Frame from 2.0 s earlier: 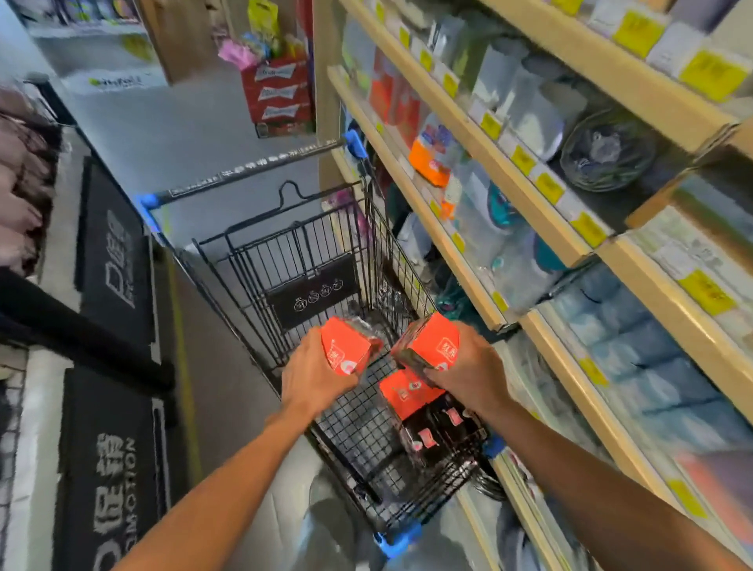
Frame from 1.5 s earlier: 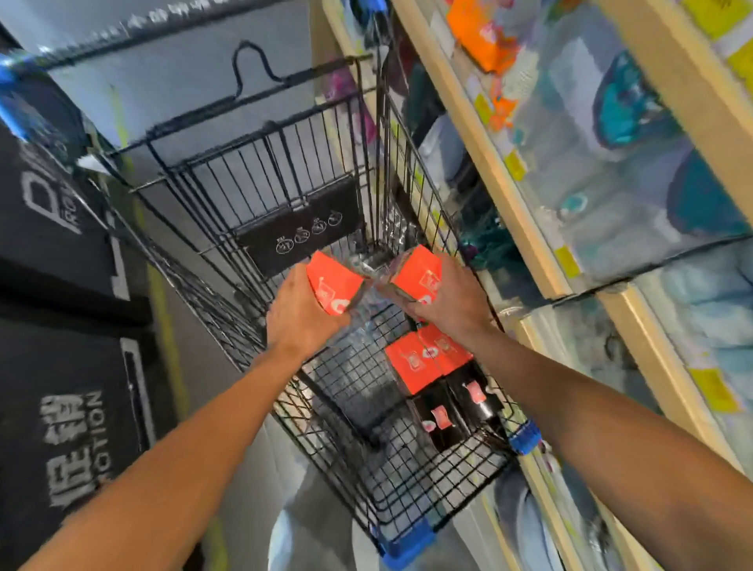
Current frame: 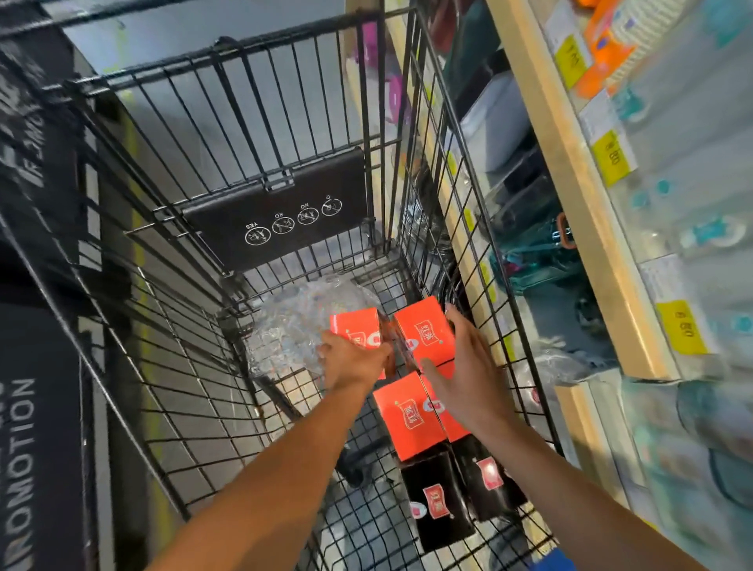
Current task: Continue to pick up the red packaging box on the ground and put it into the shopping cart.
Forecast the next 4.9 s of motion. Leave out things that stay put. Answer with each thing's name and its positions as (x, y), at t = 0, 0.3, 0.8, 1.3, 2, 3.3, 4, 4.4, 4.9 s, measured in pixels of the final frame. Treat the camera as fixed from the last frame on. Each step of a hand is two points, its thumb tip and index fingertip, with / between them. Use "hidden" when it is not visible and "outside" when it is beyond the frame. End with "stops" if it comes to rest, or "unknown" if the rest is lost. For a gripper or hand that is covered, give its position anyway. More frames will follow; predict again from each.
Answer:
red packaging box: (358, 333) (385, 343) (387, 358) (387, 358) hidden hidden hidden hidden hidden
left hand: (393, 343)/(336, 337) (400, 347)/(360, 349) (367, 359)/(349, 313) unknown
right hand: (421, 355)/(452, 300) (428, 351)/(457, 303) (425, 352)/(443, 300) outside/(605, 404) unknown

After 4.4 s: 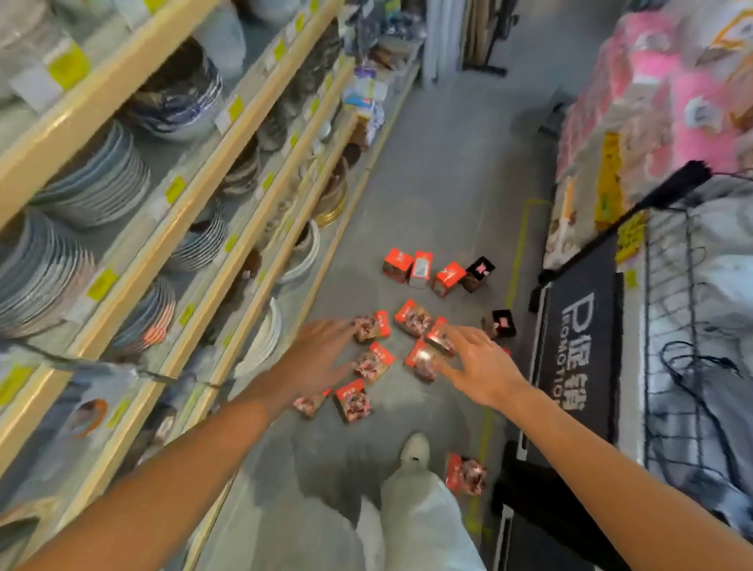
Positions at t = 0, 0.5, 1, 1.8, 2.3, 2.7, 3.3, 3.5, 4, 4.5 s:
red packaging box: (311, 401) (311, 401) (311, 401) (314, 380) (324, 370) (315, 352) (288, 278) (266, 257) (198, 237) outside
red packaging box: (373, 361) (373, 361) (373, 361) (373, 361) (373, 365) (368, 354) (373, 283) (370, 263) (323, 242) (99, 407)
left hand: (358, 364)/(354, 326) (309, 383)/(309, 368) (319, 409)/(296, 395) (323, 398)/(298, 376) (334, 386)/(309, 365) (326, 369)/(297, 350) (304, 314)/(247, 266) (285, 299)/(210, 236) (232, 291)/(121, 220) outside
right hand: (435, 360)/(442, 325) (365, 360)/(372, 338) (355, 389)/(360, 373) (374, 389)/(367, 365) (379, 380)/(362, 357) (375, 369)/(372, 335) (377, 318)/(396, 251) (363, 304)/(397, 224) (312, 294)/(343, 189) (126, 473)/(84, 344)

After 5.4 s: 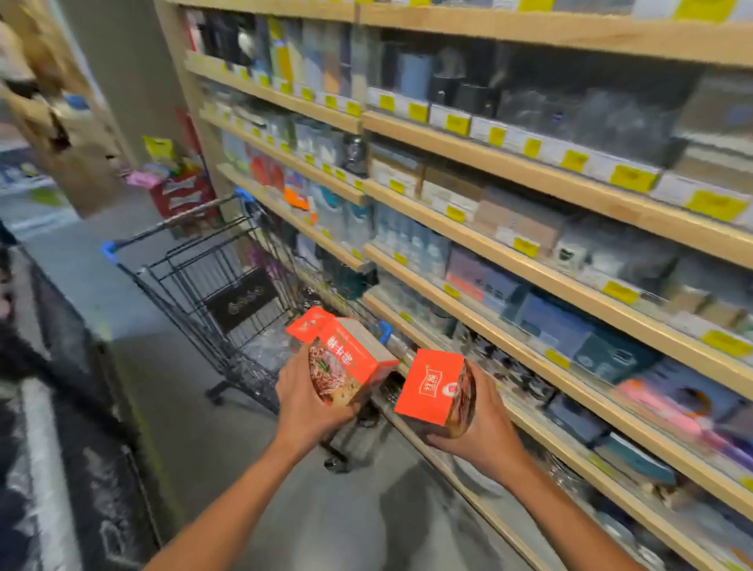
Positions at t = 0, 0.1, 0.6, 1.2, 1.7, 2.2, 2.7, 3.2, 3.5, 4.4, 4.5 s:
red packaging box: (348, 361) (329, 355) (274, 319) (250, 296) (247, 296) (241, 300) (247, 313) (252, 321) (263, 322) (290, 331) (291, 332)
red packaging box: (437, 392) (411, 369) (343, 288) (291, 269) (278, 264) (273, 279) (291, 306) (294, 305) stops
left hand: (362, 405)/(317, 341) (343, 392)/(298, 335) (300, 330)/(257, 299) (257, 291)/(221, 271) (254, 284)/(222, 273) (253, 283)/(223, 280) (260, 297)/(228, 291) (264, 302)/(234, 300) (273, 308)/(242, 300) (257, 320)/(246, 310) (255, 317)/(246, 306)
right hand: (420, 439)/(458, 357) (398, 413)/(428, 334) (347, 324)/(359, 258) (292, 293)/(301, 251) (280, 281)/(281, 245) (280, 293)/(269, 269) (308, 309)/(284, 293) (307, 306)/(291, 295) (254, 281)/(251, 281) (277, 325)/(279, 312) (277, 328)/(280, 315)

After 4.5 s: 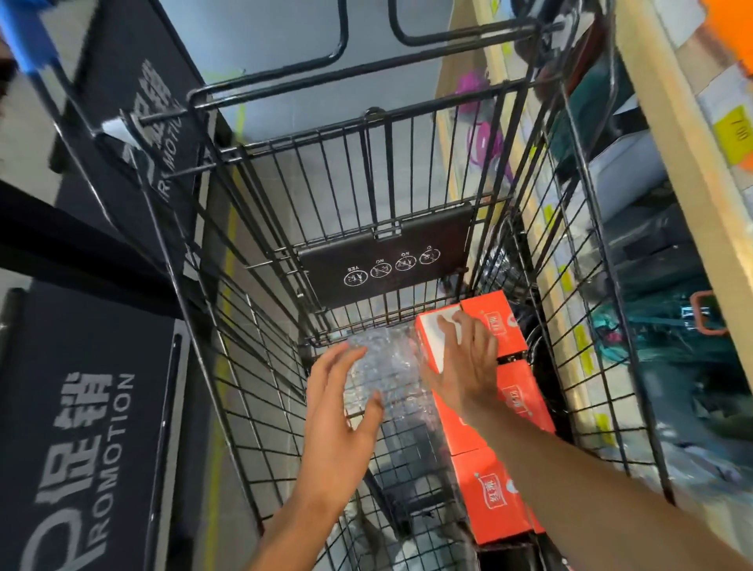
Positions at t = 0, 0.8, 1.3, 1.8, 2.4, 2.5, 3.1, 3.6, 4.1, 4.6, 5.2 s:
left hand: (374, 393)/(369, 350) (510, 471)/(443, 288) unknown
right hand: (420, 360)/(443, 326) (633, 398)/(614, 291) unknown

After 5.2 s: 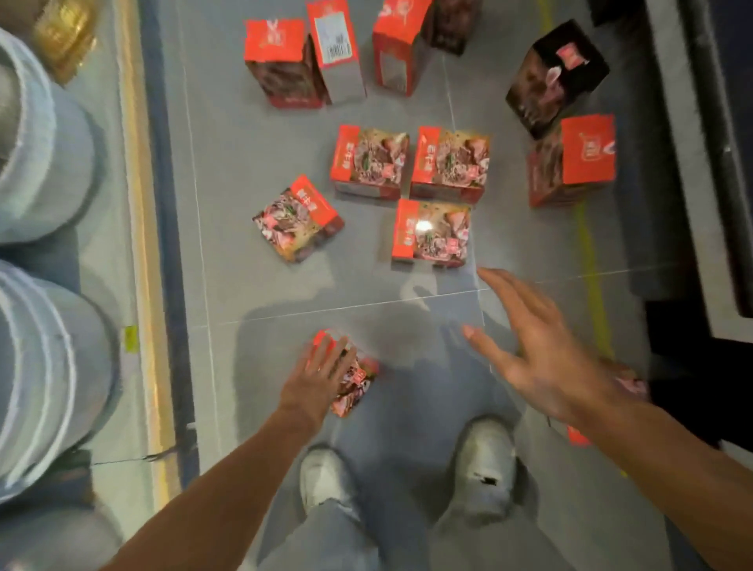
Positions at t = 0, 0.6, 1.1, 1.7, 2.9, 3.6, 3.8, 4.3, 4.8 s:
red packaging box: (345, 377) (360, 373) (511, 358) (511, 325) hidden hidden hidden hidden hidden
left hand: (316, 397)/(329, 370) (332, 409)/(368, 348) (488, 402)/(503, 315) (496, 361)/(502, 285) unknown
right hand: (468, 324)/(481, 270) (505, 364)/(519, 316) (616, 408)/(648, 407) (605, 373)/(596, 389) unknown

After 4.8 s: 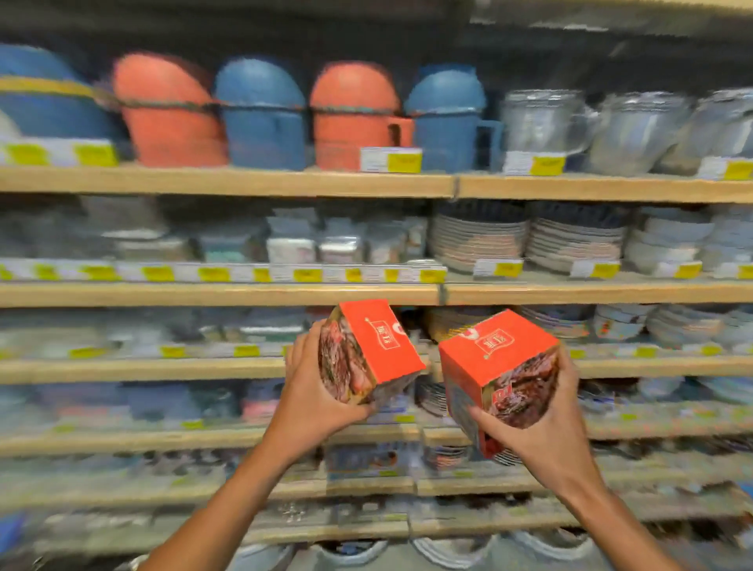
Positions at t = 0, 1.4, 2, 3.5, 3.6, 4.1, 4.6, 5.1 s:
red packaging box: (368, 352) outside outside outside outside outside outside outside
red packaging box: (500, 377) outside outside outside outside outside outside outside
left hand: (385, 405)/(338, 320) outside outside outside outside outside outside outside
right hand: (470, 415)/(544, 337) outside outside outside outside outside outside outside

